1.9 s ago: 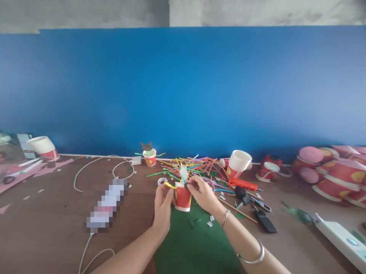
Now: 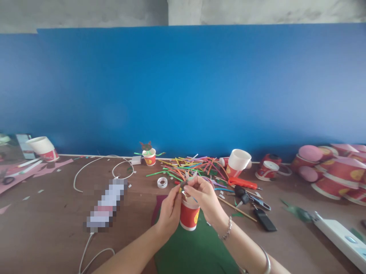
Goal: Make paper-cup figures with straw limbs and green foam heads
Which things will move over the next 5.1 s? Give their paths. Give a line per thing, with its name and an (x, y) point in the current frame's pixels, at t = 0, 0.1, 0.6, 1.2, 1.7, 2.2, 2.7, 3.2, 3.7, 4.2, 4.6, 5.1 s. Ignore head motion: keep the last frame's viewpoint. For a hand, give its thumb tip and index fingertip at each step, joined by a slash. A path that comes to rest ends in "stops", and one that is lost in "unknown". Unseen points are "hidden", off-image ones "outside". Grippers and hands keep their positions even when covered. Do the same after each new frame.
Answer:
red paper-cup figure with green foam head and yellow and blue straw arms: (189, 213) (189, 213) (190, 213) (190, 214) (190, 215) (191, 215) (190, 216) (185, 205) (175, 192) (183, 210) (186, 211) (190, 212)
left hand: (181, 194)/(183, 186) (181, 194)/(184, 186) (181, 195)/(185, 186) (181, 195)/(186, 185) (181, 196)/(187, 191) (182, 198)/(188, 195) (183, 198)/(188, 195) (173, 188)/(175, 190) (159, 182)/(162, 178) (177, 189)/(179, 183) (183, 196)/(185, 189) (189, 201)/(191, 193)
right hand: (184, 187)/(189, 187) (184, 188)/(191, 187) (182, 186)/(185, 187) (183, 188)/(186, 188) (182, 187)/(183, 185) (181, 189)/(186, 192) (181, 188)/(187, 194) (194, 179)/(193, 190) (188, 177)/(187, 185) (190, 189)/(183, 187) (193, 189)/(185, 192) (196, 188)/(187, 190)

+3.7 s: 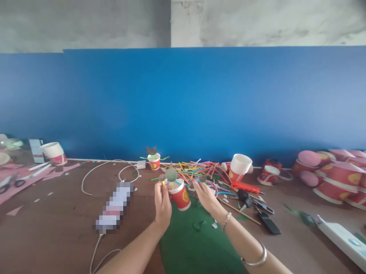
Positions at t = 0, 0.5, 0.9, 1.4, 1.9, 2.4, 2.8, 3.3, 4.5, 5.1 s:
red paper-cup figure with green foam head and yellow and blue straw arms: (180, 195) (188, 213) (191, 213) (195, 214) (197, 215) (195, 207) (195, 211) (196, 212) (193, 210) (190, 210)
left hand: (164, 185)/(167, 182) (182, 191)/(183, 186) (188, 199)/(189, 192) (194, 204)/(196, 196) (198, 209)/(197, 194) (187, 194)/(188, 195) (189, 200)/(191, 204) (187, 203)/(192, 195) (184, 199)/(189, 192) (181, 202)/(183, 192)
right hand: (193, 180)/(191, 189) (195, 191)/(188, 190) (198, 192)/(189, 196) (200, 190)/(191, 194) (190, 201)/(189, 193) (197, 190)/(194, 188) (192, 193)/(189, 189) (192, 193)/(189, 189) (192, 193)/(189, 189) (191, 197)/(186, 187)

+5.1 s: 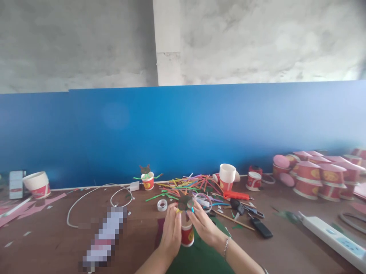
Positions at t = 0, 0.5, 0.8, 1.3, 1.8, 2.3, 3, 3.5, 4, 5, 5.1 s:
red paper-cup figure with green foam head and yellow and blue straw arms: (187, 229) (189, 233) (186, 231) (186, 230) (187, 229) (189, 229) (190, 229) (190, 232) (192, 233) (192, 243) (193, 244)
left hand: (177, 221)/(179, 210) (179, 214)/(177, 205) (177, 211)/(178, 203) (181, 211)/(184, 209) unknown
right hand: (187, 213)/(181, 203) (190, 214)/(185, 205) (189, 211)/(183, 207) (189, 212)/(190, 218) (192, 208)/(183, 207) (193, 211)/(184, 212) (193, 211)/(186, 213) (190, 215)/(193, 218) (191, 209)/(185, 209) (191, 220)/(193, 223) (190, 220)/(192, 224)

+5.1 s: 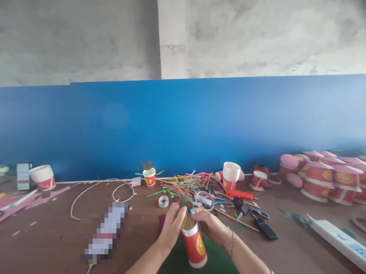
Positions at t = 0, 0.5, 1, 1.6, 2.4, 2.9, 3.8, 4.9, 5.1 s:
red paper-cup figure with green foam head and yellow and blue straw arms: (194, 241) (192, 239) (190, 226) (187, 218) (189, 215) (188, 211) (188, 215) stops
left hand: (185, 209)/(188, 211) (182, 204)/(186, 206) (179, 201)/(183, 201) (175, 198)/(177, 203) (176, 199)/(178, 199) (186, 210)/(182, 192) (190, 216)/(187, 197) (176, 199)/(182, 197) (177, 199)/(182, 197)
right hand: (192, 218)/(194, 222) (190, 209)/(187, 213) (190, 210)/(183, 210) (190, 216)/(184, 199) (191, 211)/(185, 202) (192, 208)/(186, 197) (199, 197)/(195, 197) (197, 199)/(192, 200) (197, 199)/(192, 201)

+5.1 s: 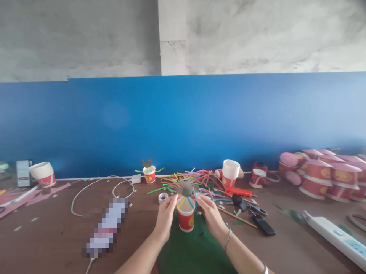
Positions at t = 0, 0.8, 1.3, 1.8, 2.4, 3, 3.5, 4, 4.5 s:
red paper-cup figure with green foam head and yellow and blue straw arms: (186, 214) (187, 215) (188, 216) (188, 215) (187, 216) (187, 209) (189, 215) (190, 221) (189, 224)
left hand: (177, 196)/(182, 194) (179, 197)/(184, 195) (185, 207)/(187, 199) (196, 225)/(191, 202) (194, 224)/(190, 201) (194, 219)/(181, 192) (192, 213)/(183, 190) (176, 203)/(178, 194) (178, 198)/(180, 196)
right hand: (196, 196)/(191, 198) (195, 198)/(192, 196) (191, 204)/(188, 199) (189, 207)/(190, 207) (193, 213)/(187, 210) (190, 207)/(187, 195) (192, 205)/(191, 193) (188, 209)/(190, 192) (187, 214)/(189, 195)

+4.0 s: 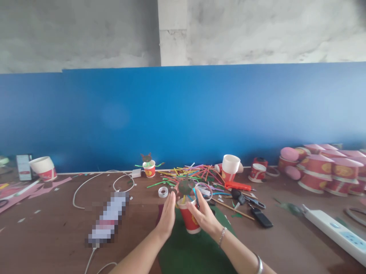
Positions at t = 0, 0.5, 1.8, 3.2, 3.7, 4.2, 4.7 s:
left hand: (176, 197)/(178, 188) (177, 192)/(180, 190) (175, 190)/(179, 188) (185, 194)/(189, 191) (186, 195)/(190, 191) (180, 191)/(185, 186) (173, 188)/(177, 188)
right hand: (188, 202)/(190, 186) (187, 207)/(189, 189) (187, 205)/(185, 188) (195, 192)/(189, 190) (193, 192)/(197, 203) (192, 194)/(187, 187) (205, 186)/(196, 182)

